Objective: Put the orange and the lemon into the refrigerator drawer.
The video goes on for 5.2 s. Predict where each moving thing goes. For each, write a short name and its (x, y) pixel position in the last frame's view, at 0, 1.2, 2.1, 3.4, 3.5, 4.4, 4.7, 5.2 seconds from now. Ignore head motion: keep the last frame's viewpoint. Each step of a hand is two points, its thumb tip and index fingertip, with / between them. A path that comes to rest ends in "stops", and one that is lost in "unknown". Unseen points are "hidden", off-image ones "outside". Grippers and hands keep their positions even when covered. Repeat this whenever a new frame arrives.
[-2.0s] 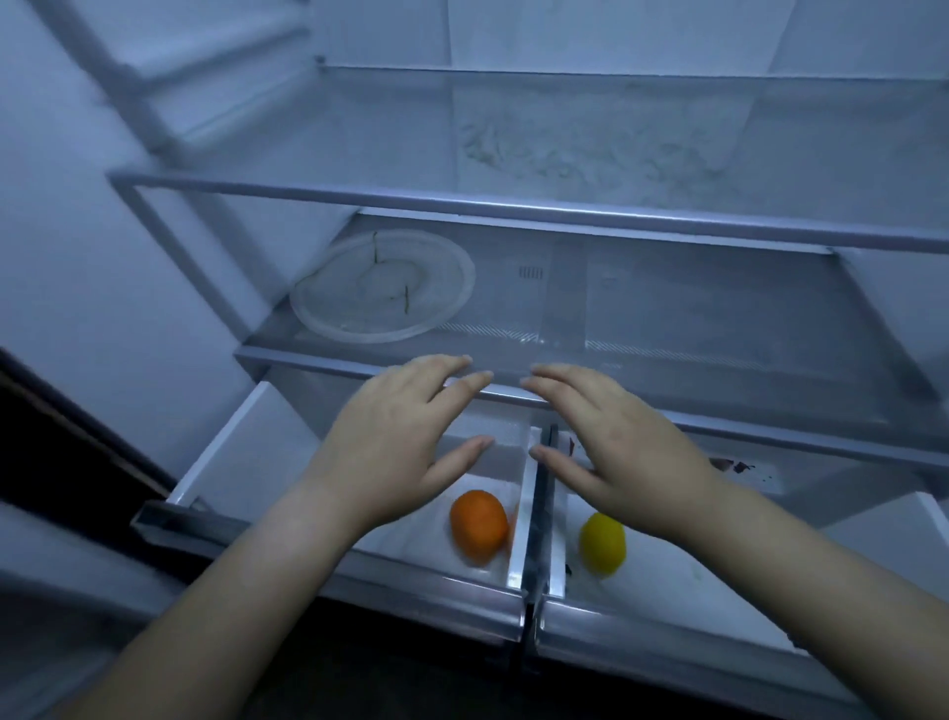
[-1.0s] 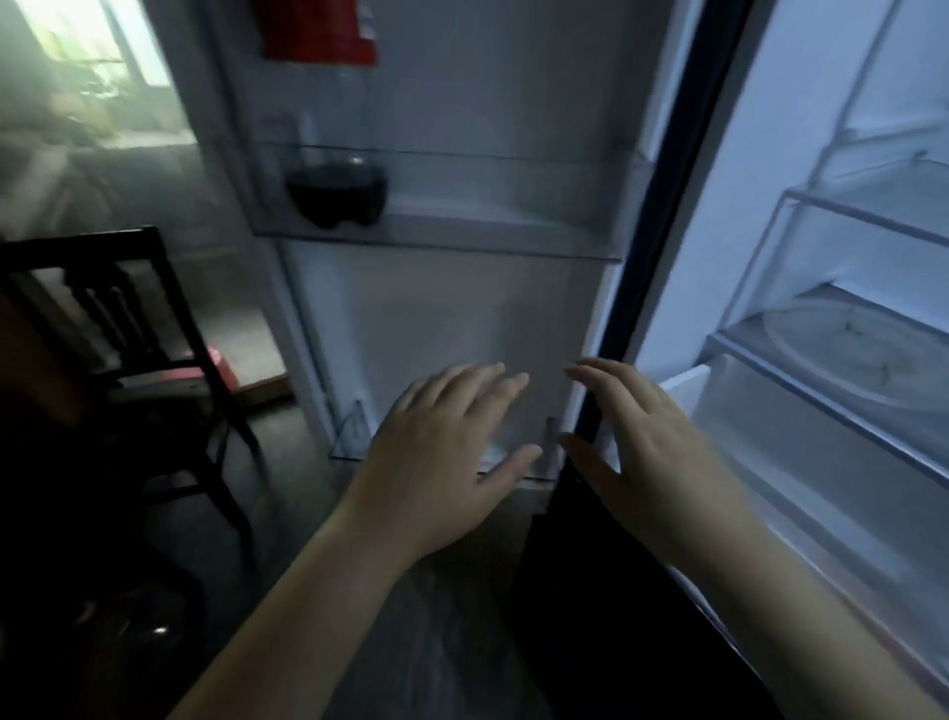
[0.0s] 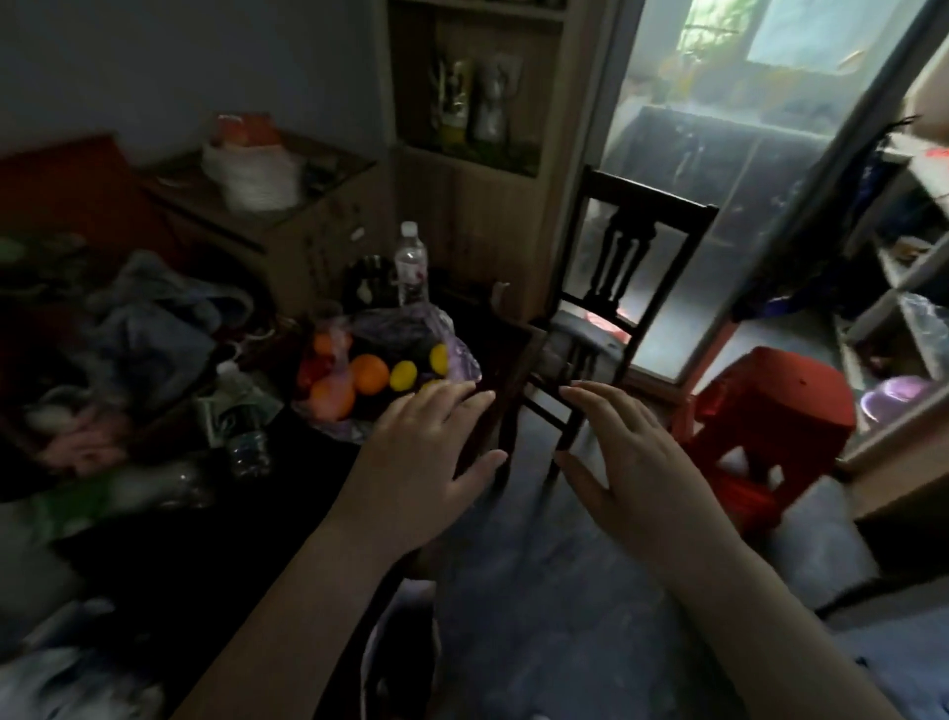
orange: (368, 374) (368, 374) (372, 368) (528, 320) (562, 346) outside hidden hidden
lemon: (402, 376) (402, 376) (400, 376) (582, 332) (618, 362) outside hidden hidden
left hand: (501, 448)/(490, 395) (398, 377)/(390, 346) (370, 386)/(375, 350) (520, 356)/(538, 287) (552, 382)/(574, 310) outside unknown
right hand: (555, 456)/(561, 392) (422, 370)/(421, 337) (399, 389)/(399, 364) (568, 365)/(583, 299) (600, 398)/(626, 322) outside unknown

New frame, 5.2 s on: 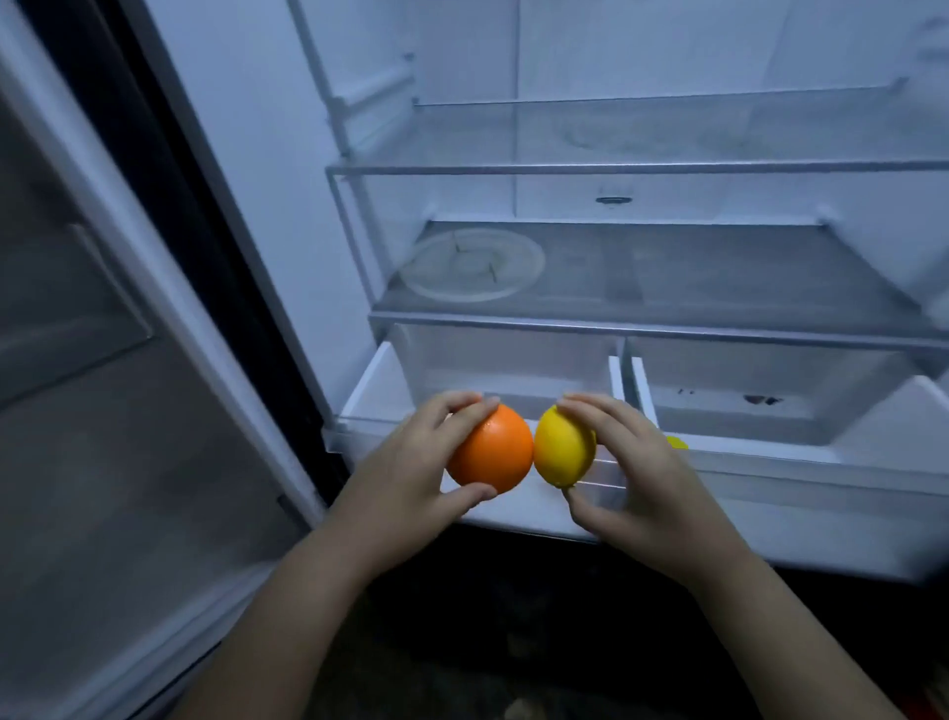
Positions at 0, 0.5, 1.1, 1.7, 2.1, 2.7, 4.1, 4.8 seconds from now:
orange: (492, 448) (582, 379) (582, 384) (567, 401) (563, 424) (564, 439) (559, 449) (559, 449)
lemon: (564, 445) (642, 369) (706, 378) (674, 420) (663, 428) (662, 423) (672, 449) hidden
left hand: (497, 491)/(501, 395) (583, 407)/(597, 337) (590, 407)/(594, 346) (568, 412)/(579, 369) (566, 431)/(578, 391) (568, 442)/(579, 401) (580, 402)/(584, 366) (519, 434)/(468, 389)
right hand: (564, 488)/(557, 404) (647, 407)/(634, 346) (709, 413)/(686, 363) (682, 448)/(656, 409) (664, 454)/(643, 415) (660, 450)/(647, 413) (663, 425)/(646, 390) (580, 399)/(549, 354)

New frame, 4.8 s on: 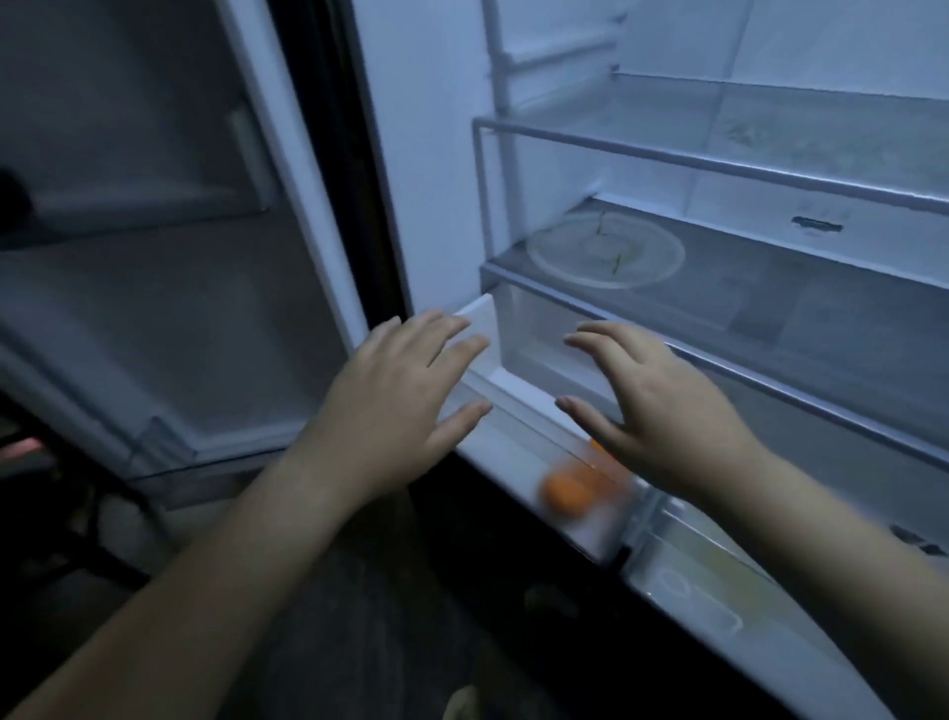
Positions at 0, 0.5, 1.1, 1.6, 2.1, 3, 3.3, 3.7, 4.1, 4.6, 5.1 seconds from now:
left hand: (483, 399)/(472, 345) (49, 560)/(33, 467) outside outside outside outside outside outside outside outside outside
right hand: (561, 396)/(570, 347) (101, 539)/(111, 446) outside outside outside outside outside outside outside outside outside

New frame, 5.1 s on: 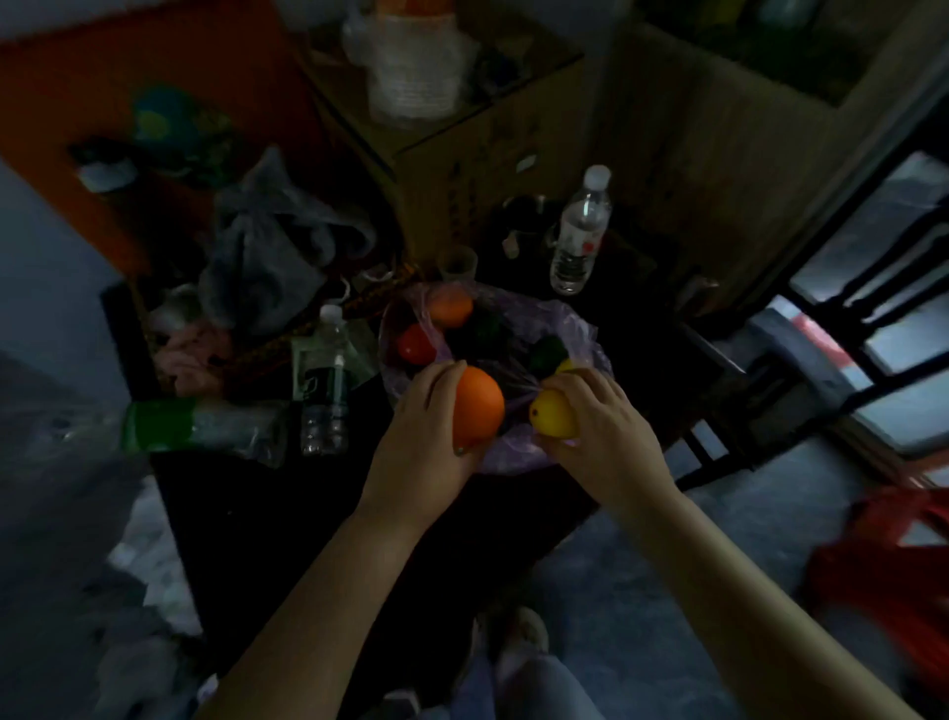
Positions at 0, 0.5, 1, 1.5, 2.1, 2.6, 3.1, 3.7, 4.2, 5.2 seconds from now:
orange: (470, 407) (409, 580) hidden hidden hidden hidden hidden hidden hidden hidden
lemon: (553, 413) (532, 638) hidden hidden hidden hidden hidden hidden hidden hidden
left hand: (492, 439)/(465, 359) (423, 645)/(418, 512) unknown
right hand: (532, 438)/(544, 382) (504, 660)/(541, 592) unknown

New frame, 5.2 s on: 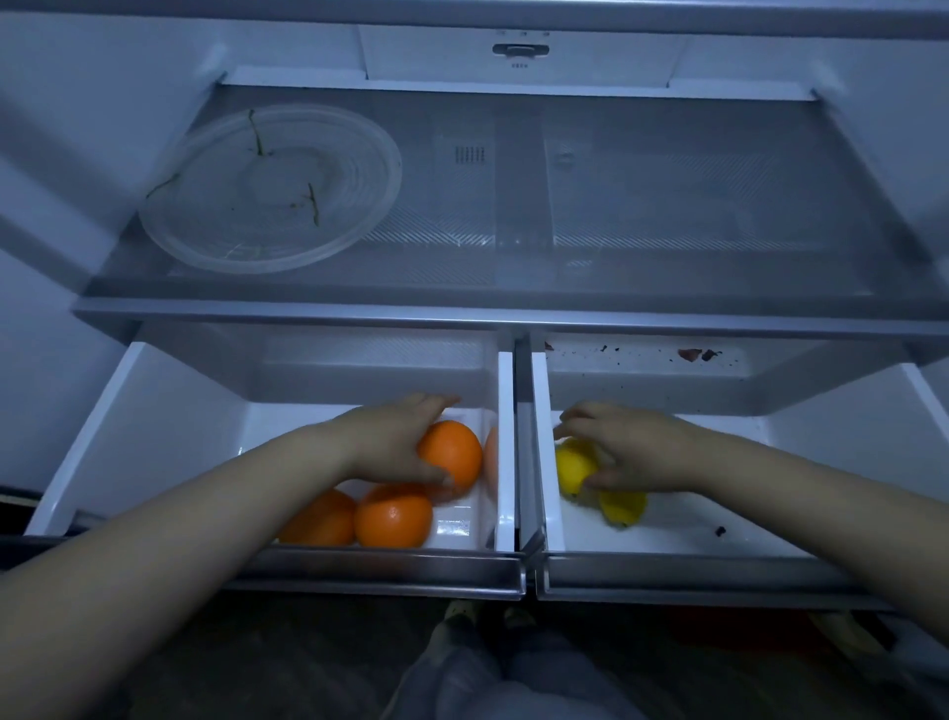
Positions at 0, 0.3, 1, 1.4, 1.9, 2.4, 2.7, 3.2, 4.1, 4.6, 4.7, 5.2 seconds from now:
left hand: (456, 474)/(463, 390) (448, 430)/(455, 364) (327, 626)/(237, 510) outside unknown
right hand: (577, 482)/(546, 428) (583, 435)/(550, 392) (429, 640)/(373, 426) outside unknown

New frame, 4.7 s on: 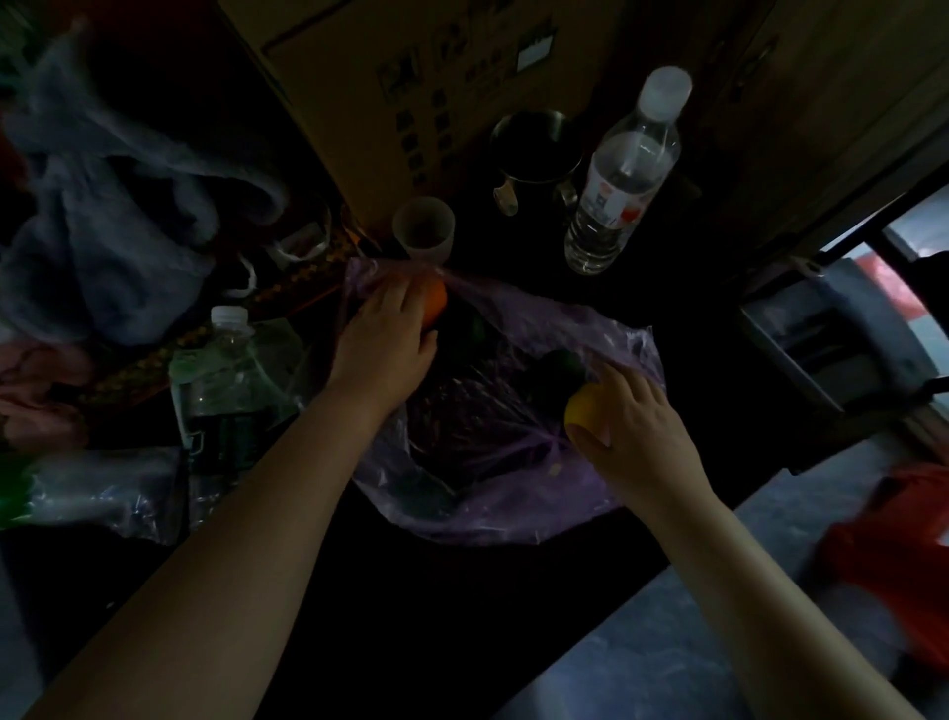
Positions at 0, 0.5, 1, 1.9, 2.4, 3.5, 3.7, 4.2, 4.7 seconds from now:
orange: (420, 297) (424, 309) (427, 348) (445, 397) (446, 398) hidden hidden hidden hidden
lemon: (587, 414) (586, 420) (584, 426) (557, 436) (545, 434) hidden hidden hidden hidden
left hand: (433, 332)/(419, 278) (426, 343)/(409, 289) (445, 375)/(421, 311) (478, 432)/(460, 353) (454, 434)/(459, 359) unknown
right hand: (570, 429)/(597, 362) (573, 451)/(592, 380) (575, 458)/(588, 384) (541, 485)/(554, 397) (523, 479)/(545, 383) unknown

